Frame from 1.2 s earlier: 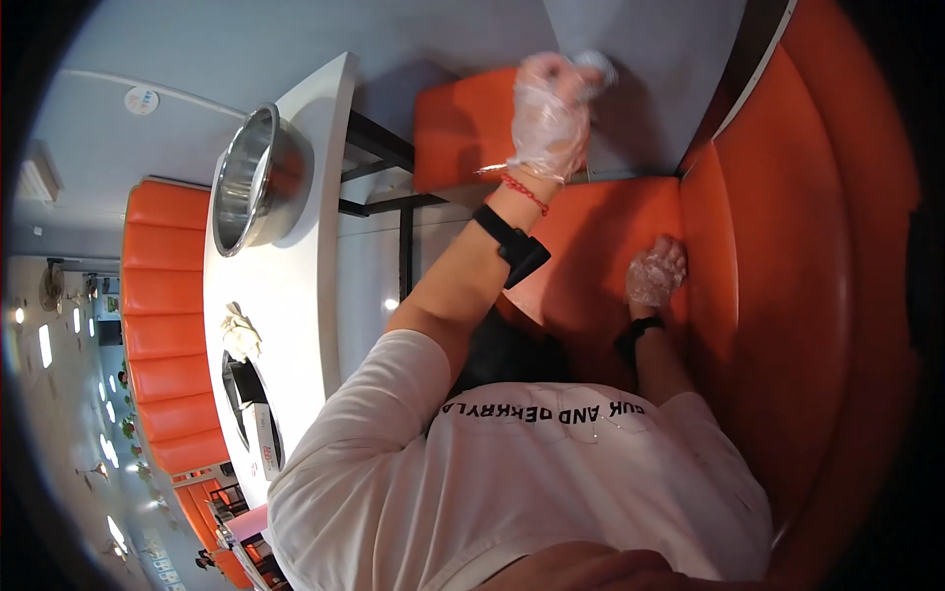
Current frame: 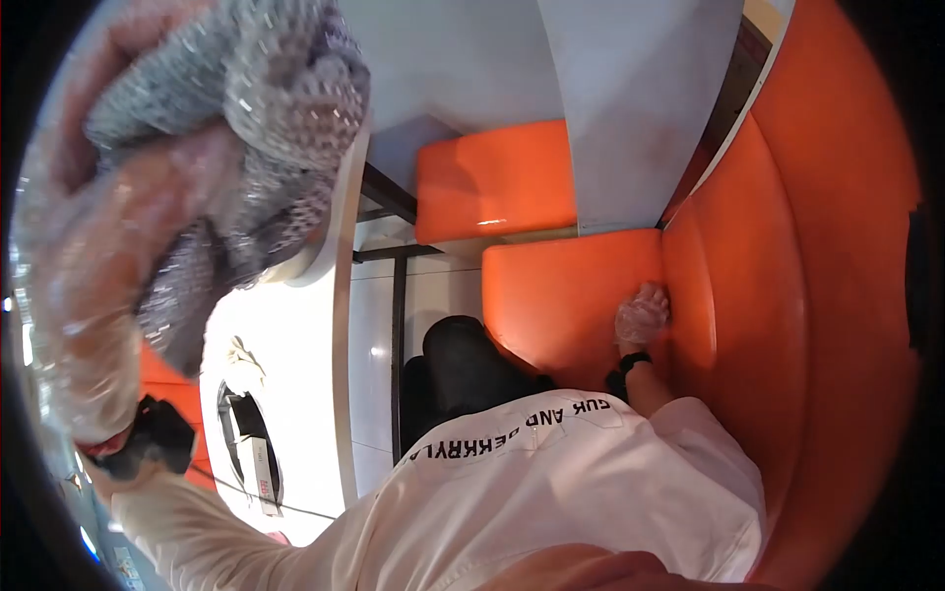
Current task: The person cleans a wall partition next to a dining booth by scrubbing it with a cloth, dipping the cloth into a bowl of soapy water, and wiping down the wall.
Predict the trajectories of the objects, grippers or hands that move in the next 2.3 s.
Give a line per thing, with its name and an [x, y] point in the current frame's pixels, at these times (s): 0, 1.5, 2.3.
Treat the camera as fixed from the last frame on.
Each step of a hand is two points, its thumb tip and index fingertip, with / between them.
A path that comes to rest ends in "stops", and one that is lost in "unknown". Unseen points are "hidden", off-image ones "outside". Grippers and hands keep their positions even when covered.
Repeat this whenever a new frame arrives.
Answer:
gray mesh cleaning cloth: [258, 140] [629, 203] [706, 117]
left hand: [229, 176]/[250, 61] [623, 215]/[635, 209] [691, 141]/[710, 134]

